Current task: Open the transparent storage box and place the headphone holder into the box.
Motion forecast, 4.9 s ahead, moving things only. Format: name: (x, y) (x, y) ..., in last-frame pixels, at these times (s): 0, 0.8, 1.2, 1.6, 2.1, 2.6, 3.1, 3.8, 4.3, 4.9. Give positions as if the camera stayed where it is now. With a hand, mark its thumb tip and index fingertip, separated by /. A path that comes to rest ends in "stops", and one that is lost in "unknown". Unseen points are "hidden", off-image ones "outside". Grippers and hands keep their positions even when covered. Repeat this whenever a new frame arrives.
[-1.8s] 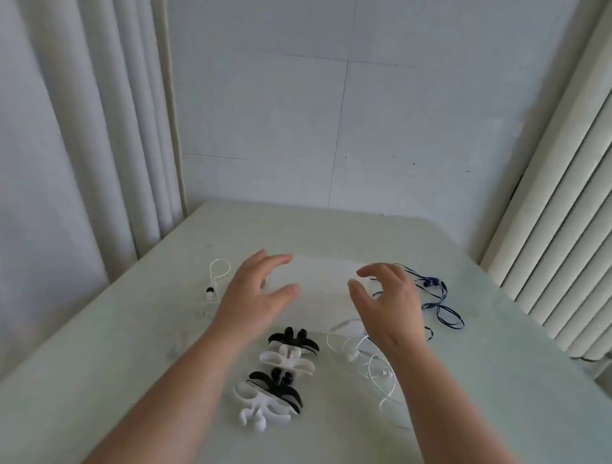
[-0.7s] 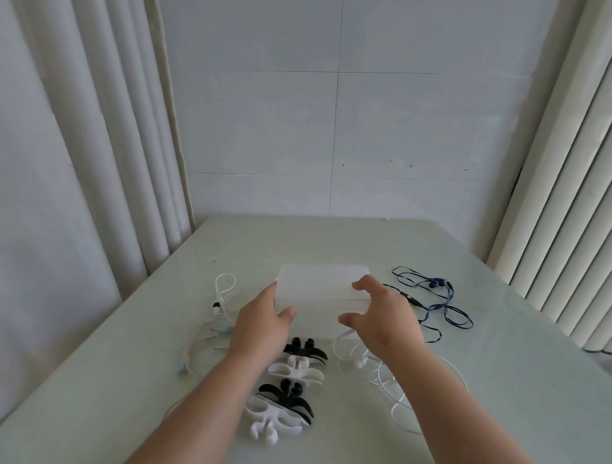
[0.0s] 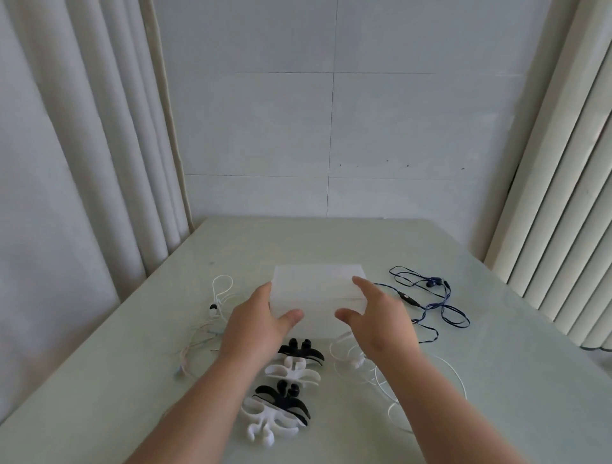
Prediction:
transparent storage box with hinged lid: (318, 298) (317, 300) (315, 300) (314, 292) (316, 285) (317, 280) stops
left hand: (299, 302)/(277, 281) (298, 300)/(296, 277) (299, 305)/(270, 258) (282, 305)/(277, 290) (279, 304)/(277, 301) (275, 302)/(270, 306) (273, 303)/(271, 306) (274, 305)/(272, 306) (286, 300)/(286, 306) (280, 342)/(286, 344)
right hand: (340, 308)/(354, 272) (332, 305)/(340, 286) (331, 304)/(340, 282) (352, 271)/(372, 263) (342, 282)/(351, 250) (352, 281)/(356, 252) (342, 279)/(344, 257) (342, 269)/(350, 256) (344, 287)/(341, 293) (317, 351)/(311, 344)

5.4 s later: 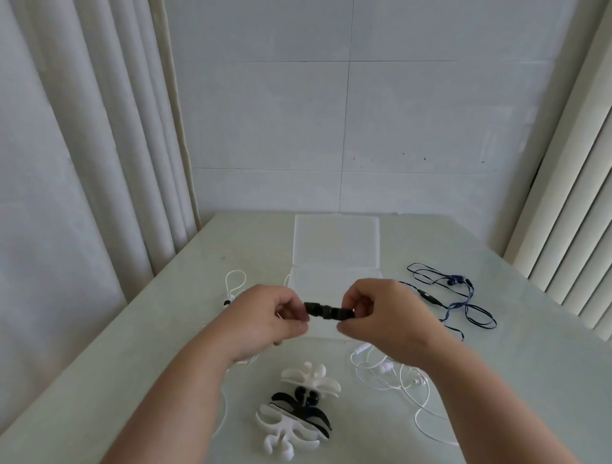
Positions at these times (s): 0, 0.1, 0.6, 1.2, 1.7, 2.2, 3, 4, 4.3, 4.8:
black headphone holder: (328, 312) (338, 280) (301, 301) stops
white headphone holder: (311, 380) (311, 380) (311, 380) (321, 352) (323, 285) (317, 306) hidden hidden hidden hidden
black headphone holder: (304, 408) (304, 408) (304, 408) (304, 408) (304, 408) (305, 417) (324, 340) (310, 298) stops
white headphone holder: (286, 430) (286, 430) (286, 430) (286, 430) (286, 430) (286, 430) (286, 430) (286, 430) (286, 430) (326, 375)
left hand: (305, 327)/(305, 321) (299, 324)/(302, 318) (302, 359)/(309, 352) (306, 342)/(297, 352) (291, 293)/(304, 286) (302, 409)/(317, 361) (298, 347)/(304, 328) (281, 405)/(301, 367) (278, 406)/(304, 371) (309, 357)/(312, 351)
right hand: (342, 324)/(346, 316) (345, 300)/(355, 297) (334, 275)/(329, 275) (340, 291)/(340, 301) (351, 275)/(345, 281) (356, 281)/(351, 289) (340, 285)/(347, 308) (359, 282)/(348, 277) (351, 286)/(339, 285) (350, 281)/(344, 295)

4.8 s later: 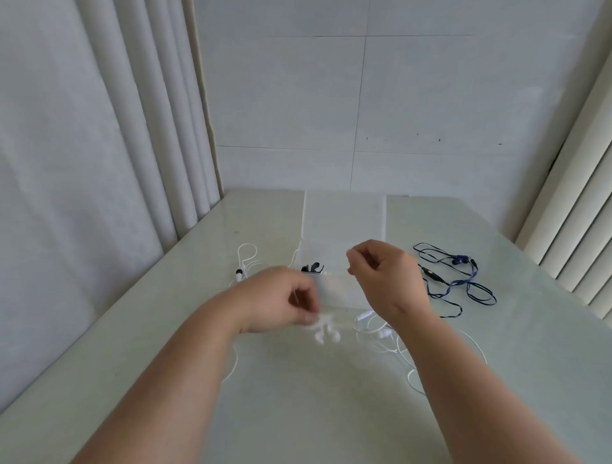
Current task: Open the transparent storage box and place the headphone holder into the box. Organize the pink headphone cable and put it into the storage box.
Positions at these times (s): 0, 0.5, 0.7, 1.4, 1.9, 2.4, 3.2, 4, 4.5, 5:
white headphone holder: (325, 325) (339, 247) (341, 240) (329, 255) stops
pink earphones with blue and pink earbuds: (233, 358) (233, 358) (233, 358) (277, 265) (288, 273) (301, 283) (333, 259) (336, 260) (339, 268) (338, 267)
left hand: (313, 318)/(315, 312) (289, 255)/(306, 244) (258, 260)/(277, 257) (266, 256)/(277, 249) (285, 224)/(291, 213) (302, 233)/(306, 226) (278, 230)/(285, 239) (289, 235)/(287, 257) (280, 262)/(291, 237) (324, 259)/(326, 263)
right hand: (354, 252)/(348, 264) (359, 245)/(360, 247) (352, 243)/(354, 241) (357, 256)/(351, 260) (319, 267)/(315, 238) (306, 273)/(305, 284) (372, 219)/(361, 240) (411, 214)/(397, 231) (370, 233)/(359, 249) (370, 230)/(357, 246)

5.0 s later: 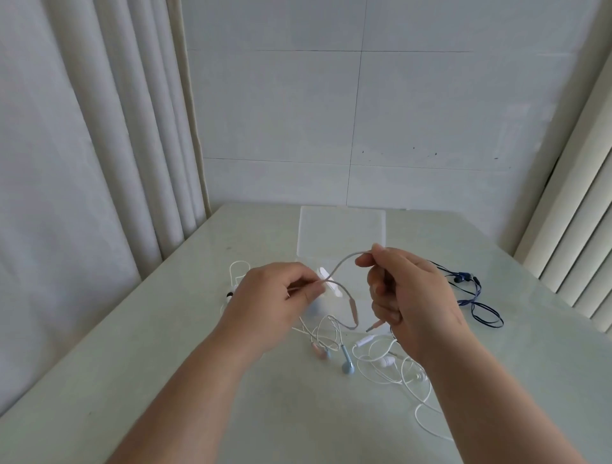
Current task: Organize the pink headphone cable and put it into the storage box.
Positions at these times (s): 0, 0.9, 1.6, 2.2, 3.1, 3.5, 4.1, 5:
pink earphones with blue and pink earbuds: (340, 298) (322, 304) (355, 309) (367, 285) (326, 313) (303, 317) (319, 303) (343, 247)
left hand: (322, 282)/(324, 286) (319, 289)/(322, 292) (227, 249)/(232, 229) (262, 245)/(276, 240) (271, 242)/(273, 224) (285, 248)/(287, 228) (322, 267)/(327, 260) (259, 256)/(263, 245)
right hand: (372, 251)/(359, 268) (344, 258)/(330, 278) (349, 268)/(351, 259) (366, 249)/(400, 233) (338, 268)/(333, 271) (300, 307)/(292, 302) (332, 274)/(324, 269) (402, 256)/(395, 226)

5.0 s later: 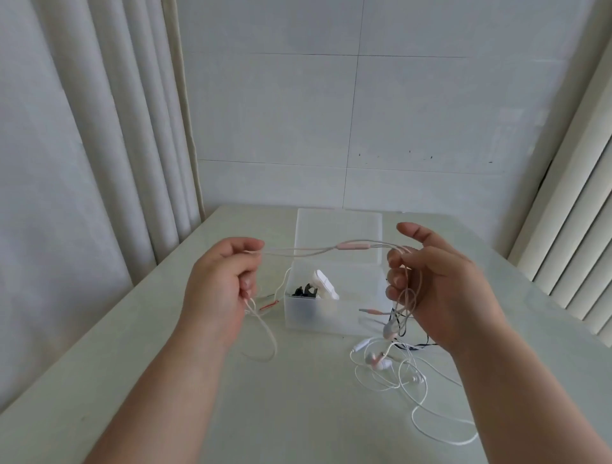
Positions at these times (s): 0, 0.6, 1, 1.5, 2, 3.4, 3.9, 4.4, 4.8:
pink earphones with blue and pink earbuds: (339, 250) (312, 276) (319, 281) (328, 290) (314, 286) (307, 281) (301, 274) (295, 273) (302, 285)
left hand: (256, 259)/(260, 248) (217, 244)/(215, 229) (270, 238)/(266, 229) (334, 298)/(324, 303) (283, 252)/(286, 277) (267, 242)/(270, 275) (268, 247)/(265, 277) (257, 245)/(255, 272) (284, 258)/(279, 287)
right hand: (398, 259)/(391, 230) (373, 281)/(353, 308) (363, 282)/(352, 268) (352, 280)/(339, 276) (355, 282)/(344, 282) (384, 233)/(374, 270) (376, 250)/(376, 265) (372, 252)/(389, 269) (365, 254)/(349, 253)

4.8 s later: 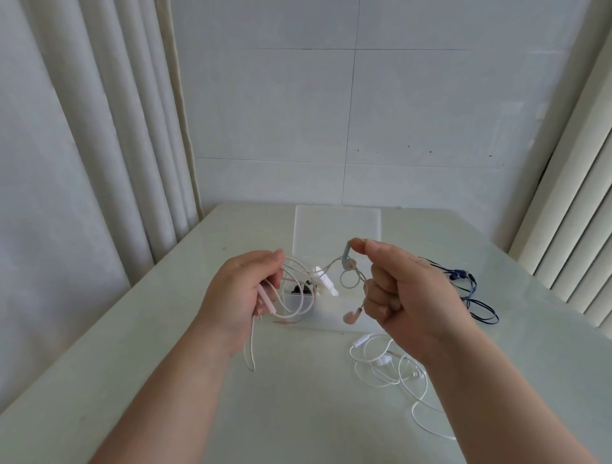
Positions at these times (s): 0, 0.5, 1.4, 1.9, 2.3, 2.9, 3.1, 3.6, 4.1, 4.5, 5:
pink earphones with blue and pink earbuds: (299, 281) (307, 286) (307, 281) (299, 286) (293, 275) (271, 276) (279, 274) (287, 274) (294, 262) (277, 263) (299, 272)
left hand: (281, 255)/(276, 285) (289, 266)/(282, 291) (282, 262)/(282, 284) (287, 265)/(286, 283) (263, 246)/(265, 264) (238, 233)/(247, 250) (251, 235)/(266, 246) (262, 232)/(275, 241) (273, 235)/(283, 246) (240, 230)/(250, 240) (281, 252)/(291, 266)
right hand: (363, 249)/(346, 249) (355, 259)/(389, 275) (353, 266)/(344, 266) (368, 251)/(357, 250) (394, 239)/(385, 256) (353, 305)/(343, 310) (312, 300)/(323, 324) (305, 346)/(281, 297) (330, 263)/(317, 295) (324, 346)/(319, 352) (333, 301)/(337, 296)

